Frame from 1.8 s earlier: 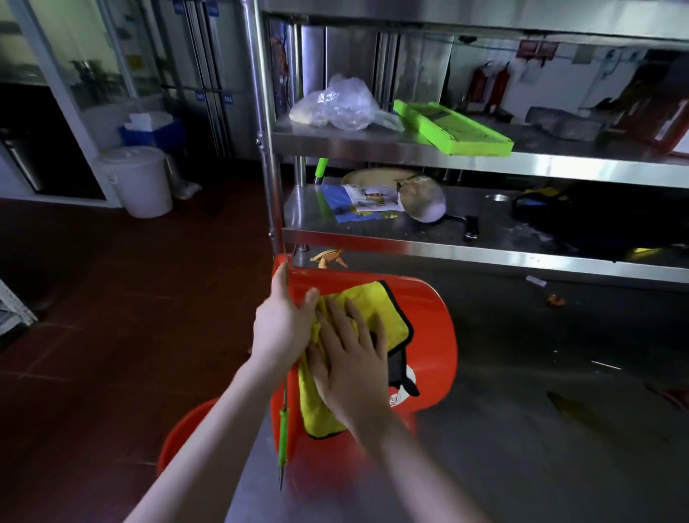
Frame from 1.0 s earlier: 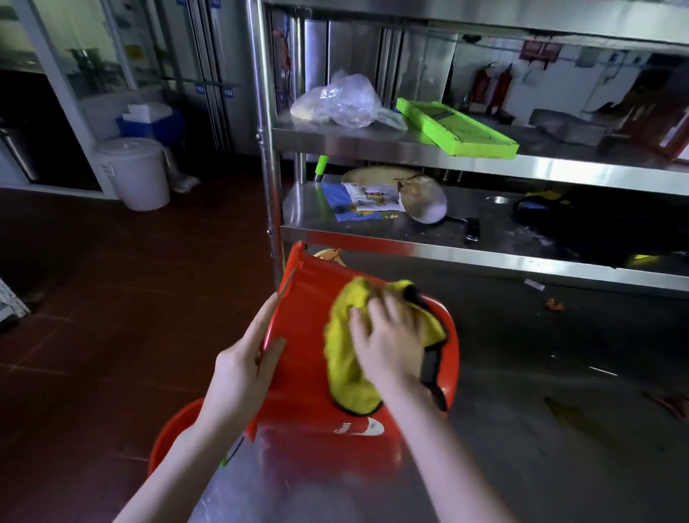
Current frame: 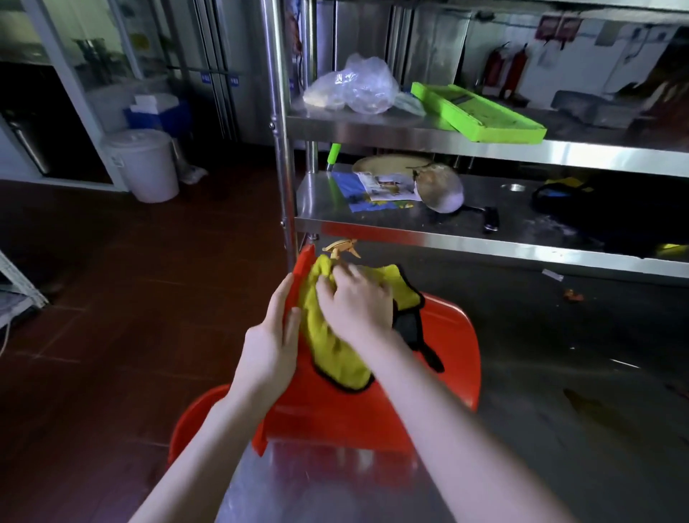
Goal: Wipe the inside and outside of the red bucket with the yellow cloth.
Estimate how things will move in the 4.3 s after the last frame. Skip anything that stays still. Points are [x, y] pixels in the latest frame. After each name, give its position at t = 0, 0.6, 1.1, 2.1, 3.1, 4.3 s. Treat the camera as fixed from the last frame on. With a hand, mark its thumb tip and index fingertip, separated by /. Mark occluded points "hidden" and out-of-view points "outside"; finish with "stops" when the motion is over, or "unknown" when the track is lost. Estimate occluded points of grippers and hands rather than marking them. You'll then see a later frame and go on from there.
red plastic bucket: [366, 361] [357, 363] [364, 358] [360, 371] [357, 395] [375, 387]
yellow cloth with black trim: [355, 319] [377, 321] [395, 360] [360, 319] [339, 350] [398, 335]
left hand: [296, 305]/[294, 270] [294, 310]/[292, 272] [298, 310]/[293, 275] [278, 350]/[274, 315] [266, 330]/[267, 295] [284, 395]/[285, 347]
right hand: [324, 277]/[332, 270] [355, 279]/[359, 285] [371, 363]/[369, 335] [330, 280]/[337, 279] [302, 323]/[307, 311] [373, 294]/[376, 298]

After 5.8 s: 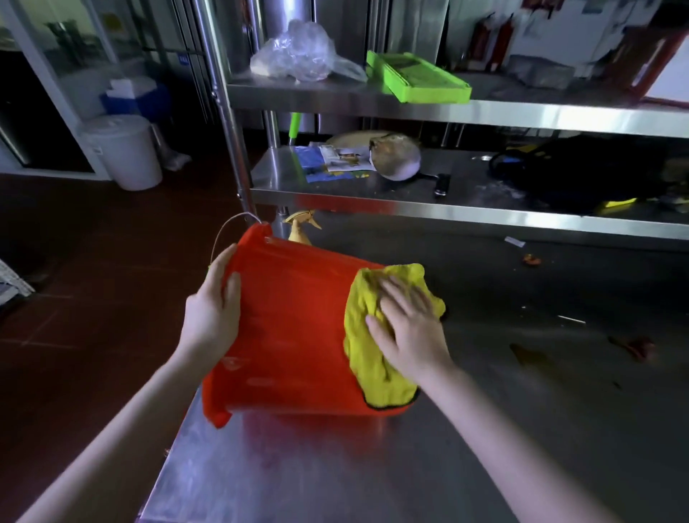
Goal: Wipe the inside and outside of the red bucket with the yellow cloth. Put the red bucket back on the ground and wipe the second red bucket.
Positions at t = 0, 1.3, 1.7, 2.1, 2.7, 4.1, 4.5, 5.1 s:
red plastic bucket: [310, 326] [281, 304] [221, 323] [60, 352] [10, 373] [102, 331] [124, 330] [155, 346]
yellow cloth with black trim: [385, 332] [399, 377] stops
left hand: [232, 272]/[235, 243] [171, 370]/[143, 347] [87, 387]/[62, 350] outside outside [42, 357]/[38, 344] [64, 352]/[59, 341] [103, 360]/[104, 351]
right hand: [367, 317]/[371, 302] [328, 228]/[342, 199] [256, 273]/[272, 227] [63, 322]/[95, 278] [58, 358]/[79, 326] [135, 319]/[146, 303] [155, 315]/[165, 299] [179, 345]/[193, 329]

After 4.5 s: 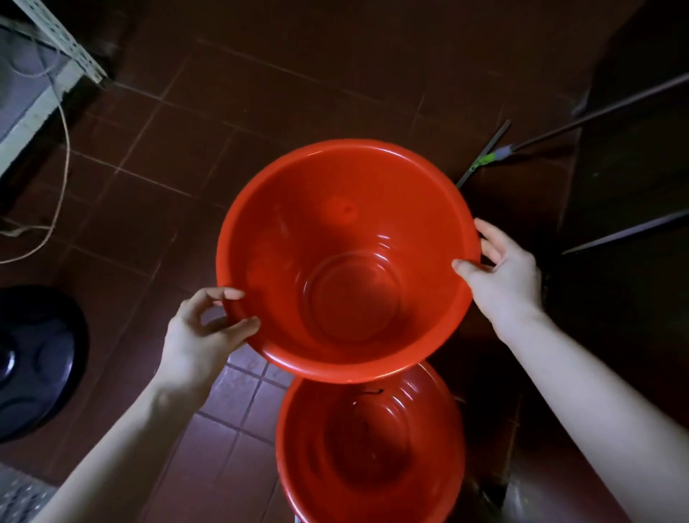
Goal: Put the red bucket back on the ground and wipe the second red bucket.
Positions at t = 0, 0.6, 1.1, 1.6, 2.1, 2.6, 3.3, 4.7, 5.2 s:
red plastic bucket: [349, 261] [368, 286] [364, 289] outside stops
red plastic bucket: [370, 444] [370, 444] [370, 444] [427, 505] outside hidden hidden hidden hidden
left hand: [257, 322]/[242, 296] [296, 301]/[296, 283] [303, 305]/[292, 280] [318, 447]/[309, 422] outside/[288, 488] outside unknown
right hand: [452, 267]/[473, 221] [437, 304]/[459, 270] [419, 313]/[441, 283] [460, 446]/[473, 406] [512, 516]/[510, 450] outside unknown

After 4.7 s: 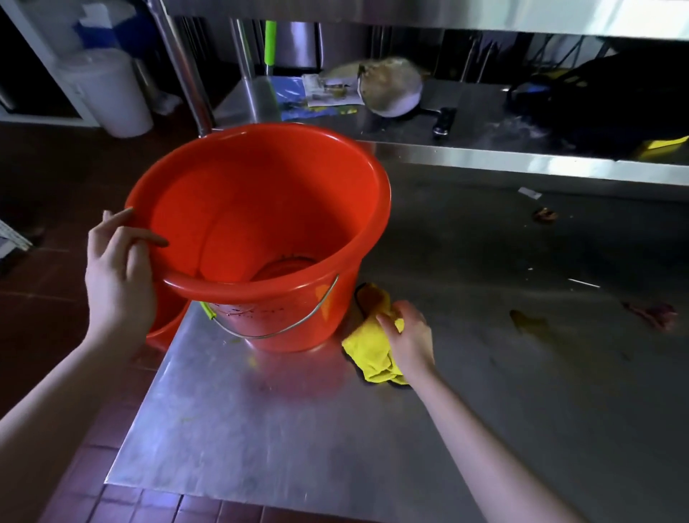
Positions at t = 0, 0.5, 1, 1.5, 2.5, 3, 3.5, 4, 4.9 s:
red plastic bucket: [267, 235] [290, 234] [263, 223] [268, 226] [254, 253] [244, 247] [238, 254] [254, 238] [259, 231]
yellow cloth with black trim: [376, 341] [417, 302] [336, 300] [408, 232] [359, 280] [320, 305] [368, 244] [378, 246] [378, 231]
left hand: [136, 245]/[165, 243] [221, 252]/[236, 256] [251, 254]/[239, 276] [263, 282]/[247, 269] [260, 315]/[244, 255] [253, 314]/[223, 302] [262, 313]/[236, 308] [221, 298]/[220, 275] [288, 287]/[275, 282]
right hand: [380, 316]/[389, 315] [434, 236]/[442, 231] [290, 259]/[314, 275] [395, 207]/[397, 231] [337, 250]/[352, 273] [292, 269]/[301, 293] [361, 220]/[371, 246] [362, 227]/[375, 248] [365, 210]/[374, 236]

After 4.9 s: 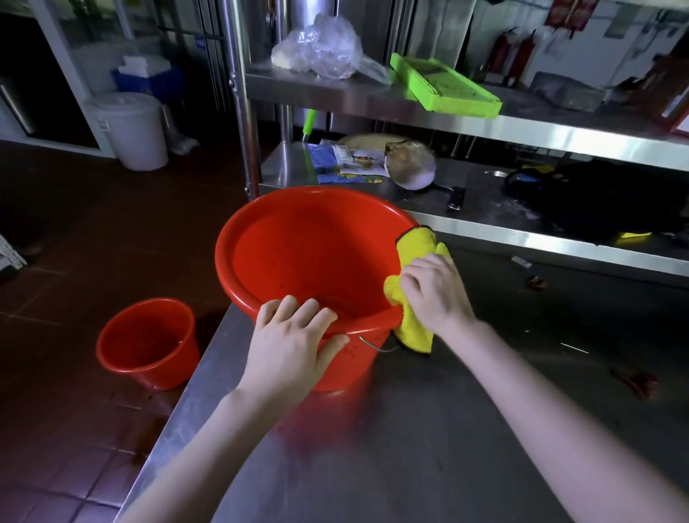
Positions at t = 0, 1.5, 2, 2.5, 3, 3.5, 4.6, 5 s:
red plastic bucket: [321, 280] [334, 281] [336, 281] [321, 288] [326, 291] [337, 286] stops
yellow cloth with black trim: [417, 289] [408, 316] [434, 282] [415, 315] [400, 336] [419, 319] [432, 292] [403, 342]
left hand: [343, 331]/[326, 325] [346, 342]/[322, 335] [315, 326]/[301, 314] [358, 345]/[331, 342] [366, 350]/[337, 339] [329, 334]/[307, 325] [323, 335]/[301, 320] [350, 342]/[321, 338]
right hand: [407, 271]/[409, 292] [391, 294]/[394, 314] [430, 265]/[434, 282] [402, 291]/[411, 310] [378, 310]/[384, 330] [406, 293]/[406, 315] [424, 273]/[433, 293] [369, 311]/[374, 332]

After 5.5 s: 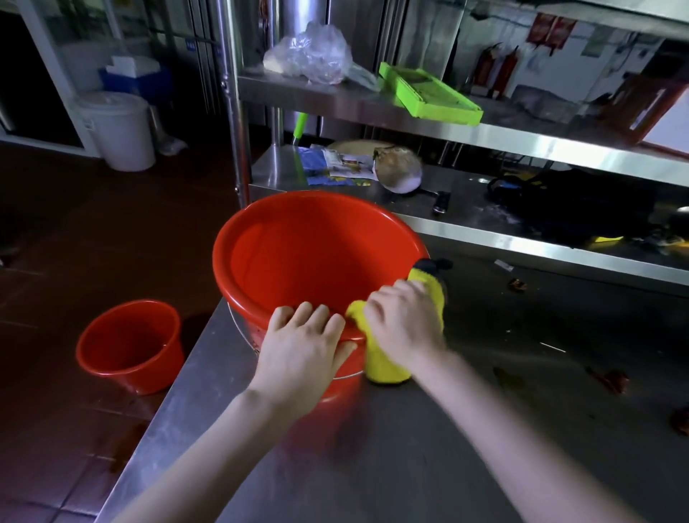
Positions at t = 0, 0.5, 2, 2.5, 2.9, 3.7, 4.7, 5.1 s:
red plastic bucket: [321, 286] [328, 279] [316, 298] [322, 296] [323, 296] [306, 275] stops
yellow cloth with black trim: [398, 321] [420, 286] [363, 395] [341, 387] [325, 385] [327, 322] [298, 331] [298, 324]
left hand: [348, 340]/[325, 340] [308, 318]/[290, 302] [303, 428]/[288, 409] [293, 408]/[283, 402] [272, 391]/[270, 383] [248, 362]/[241, 333] [241, 349]/[236, 328] [243, 352]/[238, 331]
right hand: [374, 300]/[378, 320] [417, 264]/[417, 284] [311, 431]/[320, 404] [311, 413]/[322, 398] [295, 391]/[307, 379] [301, 308]/[317, 293] [275, 319]/[284, 301] [279, 308]/[290, 291]

